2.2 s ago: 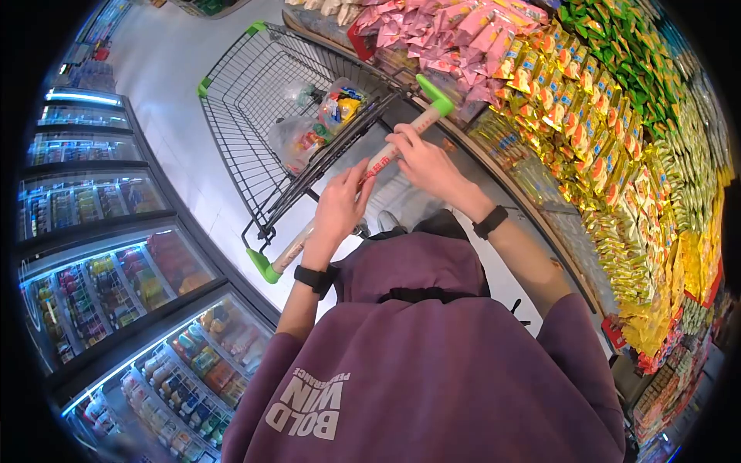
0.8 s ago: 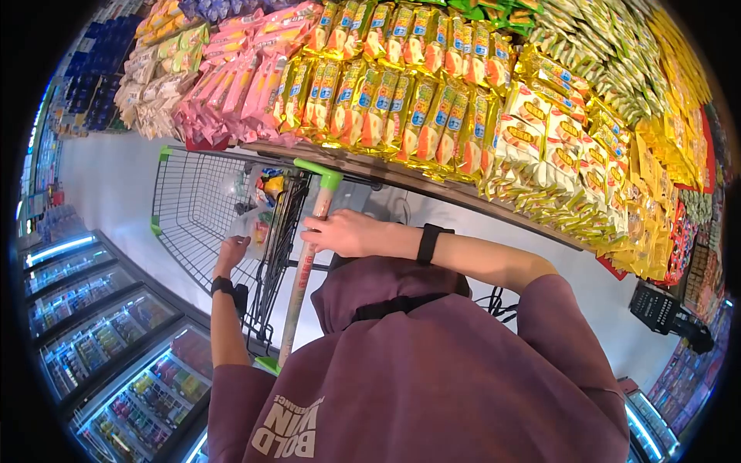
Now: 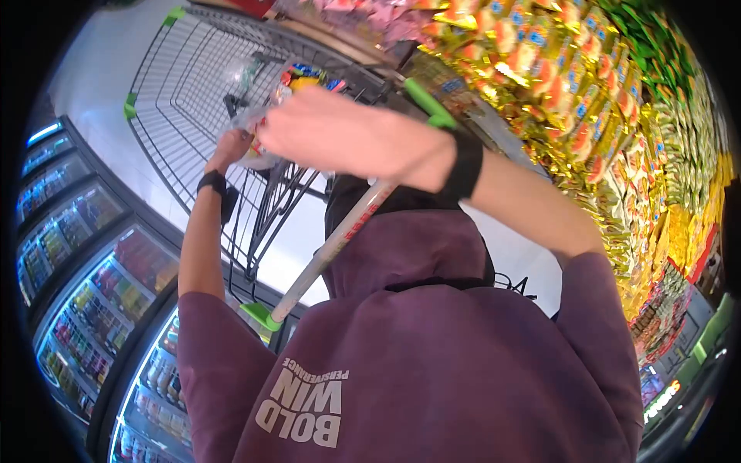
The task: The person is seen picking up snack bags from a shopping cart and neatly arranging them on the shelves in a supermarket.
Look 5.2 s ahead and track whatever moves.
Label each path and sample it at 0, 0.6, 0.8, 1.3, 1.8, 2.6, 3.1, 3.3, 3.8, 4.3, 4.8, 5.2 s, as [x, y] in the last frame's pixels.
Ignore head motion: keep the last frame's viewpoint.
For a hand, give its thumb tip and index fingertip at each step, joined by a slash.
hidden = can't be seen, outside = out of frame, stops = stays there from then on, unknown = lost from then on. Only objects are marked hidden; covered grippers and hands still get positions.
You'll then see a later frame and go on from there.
clear plastic bag of mixed snacks: [259, 141] [262, 140] [272, 143] [273, 148] [271, 150] [274, 149] [268, 145] [269, 146] [272, 144] [264, 141] [265, 144] [262, 136]
yellow cookie snack bag: hidden hidden hidden hidden hidden hidden hidden hidden hidden [254, 139] [256, 144] [240, 151]
left hand: [252, 135]/[248, 136] [275, 157]/[276, 161] [285, 162]/[283, 166] [249, 140]/[249, 136] [264, 141]/[265, 133] [273, 157]/[275, 148] [260, 136]/[258, 126] [264, 150]/[261, 140] [267, 162]/[268, 163] [247, 148]/[249, 146] [235, 143]/[243, 138] [231, 124]/[227, 116]
right hand: [292, 144]/[294, 139] [255, 144]/[258, 140] [265, 145]/[268, 141] [282, 145]/[273, 138] [274, 140]/[278, 137] [261, 122]/[260, 123] [264, 135]/[262, 127] [266, 131]/[262, 125] [268, 126]/[266, 126] [267, 121]/[266, 119] [251, 128]/[255, 131] [230, 152]/[245, 140]

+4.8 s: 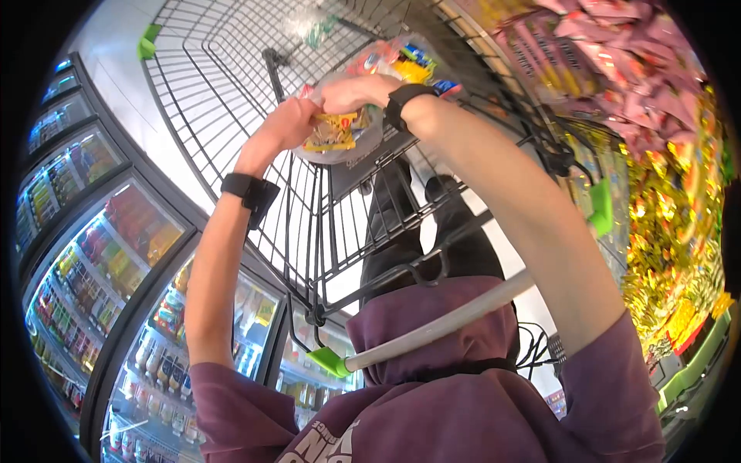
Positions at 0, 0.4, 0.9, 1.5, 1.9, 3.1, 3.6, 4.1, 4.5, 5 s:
yellow cookie snack bag: [331, 131] [400, 196] [607, 334] [633, 370] [651, 368] [644, 362] [641, 364] [650, 363] [647, 368] [659, 357]
left hand: [304, 124]/[315, 119] [406, 148]/[392, 123] [610, 336]/[615, 313] [638, 364]/[649, 352] [643, 376]/[656, 358] [659, 367]/[648, 352] [640, 366]/[652, 350] [641, 373]/[661, 344] [631, 382]/[656, 355] [644, 361]/[661, 352]
right hand: [329, 109]/[329, 111] [397, 203]/[397, 169] [604, 348]/[613, 320] [649, 369]/[653, 352] [669, 360]/[664, 355] [665, 352]/[655, 340] [665, 353]/[659, 343] [671, 358]/[668, 346] [670, 359]/[667, 348] [653, 366]/[663, 353]

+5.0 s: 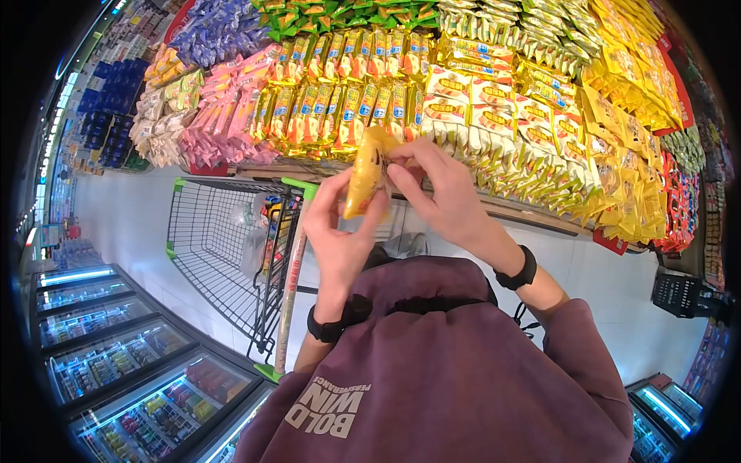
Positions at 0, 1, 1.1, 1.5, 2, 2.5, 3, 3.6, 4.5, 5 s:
yellow cookie snack bag: [368, 174] [374, 161] [370, 157] [327, 128] [284, 127] [288, 129] [267, 132] [281, 136] [279, 131] [288, 124]
left hand: [384, 197]/[363, 169] [376, 181]/[343, 142] [374, 176]/[343, 138] [314, 147]/[307, 112] [267, 153]/[254, 142] [264, 149]/[257, 142] [273, 149]/[270, 128] [279, 147]/[280, 132] [283, 147]/[280, 133] [293, 146]/[288, 126]
right hand: [389, 183]/[397, 159] [390, 155]/[383, 135] [389, 147]/[375, 129] [349, 117]/[347, 88] [301, 88]/[306, 85] [289, 90]/[298, 88] [299, 100]/[307, 91] [291, 136]/[298, 124] [287, 142]/[296, 122] [299, 144]/[305, 112]

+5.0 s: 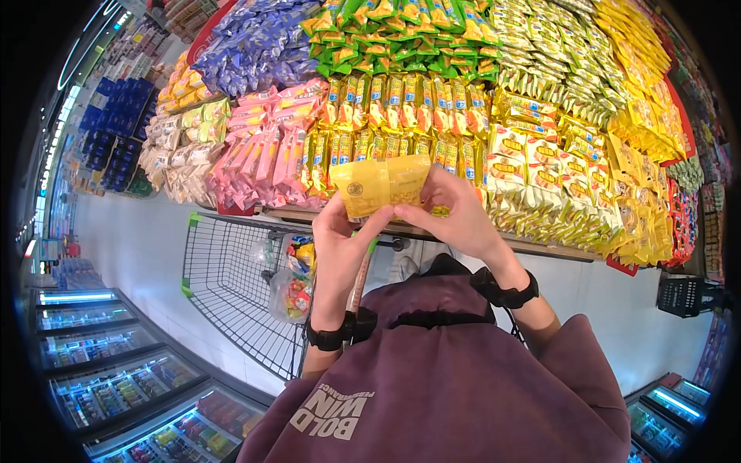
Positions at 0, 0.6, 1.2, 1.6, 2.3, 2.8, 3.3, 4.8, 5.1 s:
yellow cookie snack bag: [381, 188] [355, 182] [398, 185] [385, 190] [389, 187] [381, 195] [385, 195] [520, 250] [520, 267]
left hand: [387, 211]/[378, 188] [368, 200]/[347, 185] [384, 207]/[357, 180] [375, 210]/[354, 183] [390, 209]/[363, 186] [355, 194]/[371, 192] [366, 198]/[362, 194] [362, 284]/[344, 292] [374, 287]/[352, 297]
right hand: [399, 213]/[398, 176] [392, 219]/[395, 162] [415, 188]/[411, 157] [398, 201]/[400, 160] [403, 193]/[403, 163] [401, 216]/[406, 163] [417, 197]/[413, 168] [531, 263]/[520, 232] [530, 279]/[520, 249]

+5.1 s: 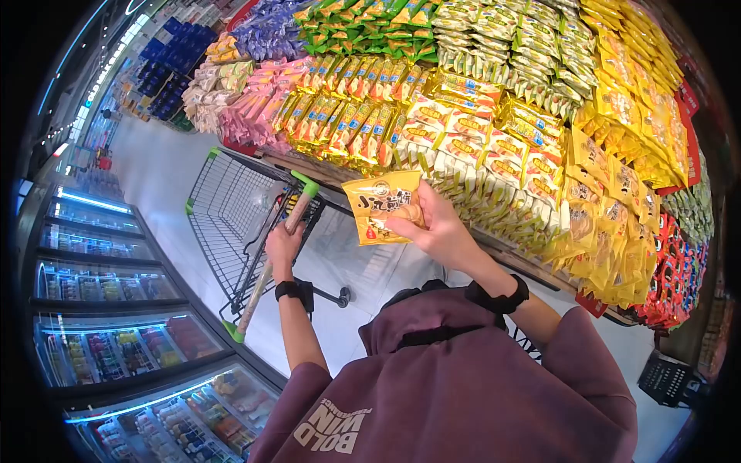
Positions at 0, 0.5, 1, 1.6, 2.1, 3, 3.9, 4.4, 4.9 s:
wire shopping cart with green corners: [248, 226] [254, 238] [266, 253] [282, 259] [306, 264] [348, 282] [354, 295] [351, 285] [351, 285]
yellow cookie snack bag: [384, 208] [365, 269] [403, 300] [506, 292] [563, 304] [552, 326] [570, 336] [594, 330] [628, 331]
left hand: [304, 222]/[288, 228] [314, 243]/[297, 242] [333, 261]/[320, 257] [385, 254]/[368, 257] [424, 259]/[404, 263] [486, 273]/[471, 279] [513, 283]/[502, 272] [575, 324]/[573, 324] [500, 309]/[498, 313]
right hand: [390, 222]/[394, 195] [371, 283]/[371, 249] [409, 315]/[412, 286] [514, 306]/[510, 274] [569, 315]/[568, 293] [559, 338]/[556, 310] [572, 351]/[580, 318] [609, 331]/[600, 316] [635, 337]/[629, 317]

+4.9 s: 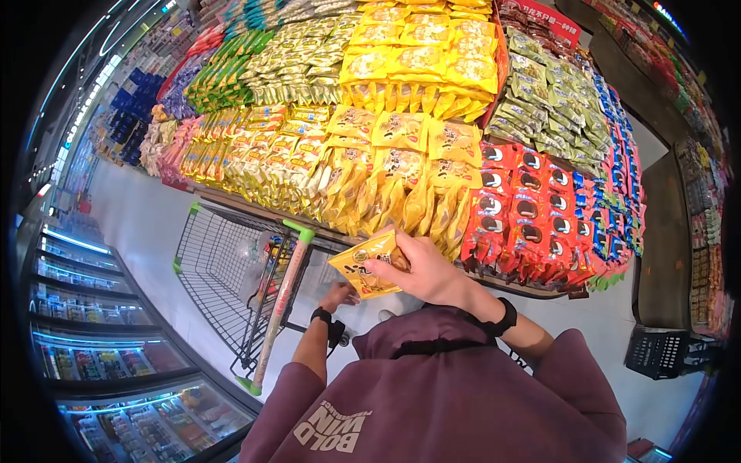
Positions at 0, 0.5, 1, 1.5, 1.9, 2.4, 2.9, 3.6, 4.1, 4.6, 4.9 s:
yellow cookie snack bag: [369, 264] [433, 240] [455, 204] [429, 211] [387, 190] [363, 203] [356, 193] [373, 172] [366, 182] [360, 184] [339, 192]
left hand: [354, 288]/[357, 293] [411, 305]/[413, 307] [426, 208]/[433, 206] [428, 214]/[414, 191] [374, 200]/[363, 181] [351, 218]/[339, 196] [349, 202]/[334, 180] [348, 197]/[341, 185] [346, 202]/[328, 179] [361, 220]/[347, 181] [336, 210]/[334, 188]
right hand: [370, 267]/[383, 251] [444, 243]/[440, 215] [471, 197]/[466, 175] [448, 188]/[443, 188] [393, 194]/[395, 166] [363, 214]/[370, 189] [380, 194]/[395, 167] [378, 181]/[382, 160] [361, 198]/[369, 171] [368, 208]/[376, 171] [357, 230]/[342, 195]

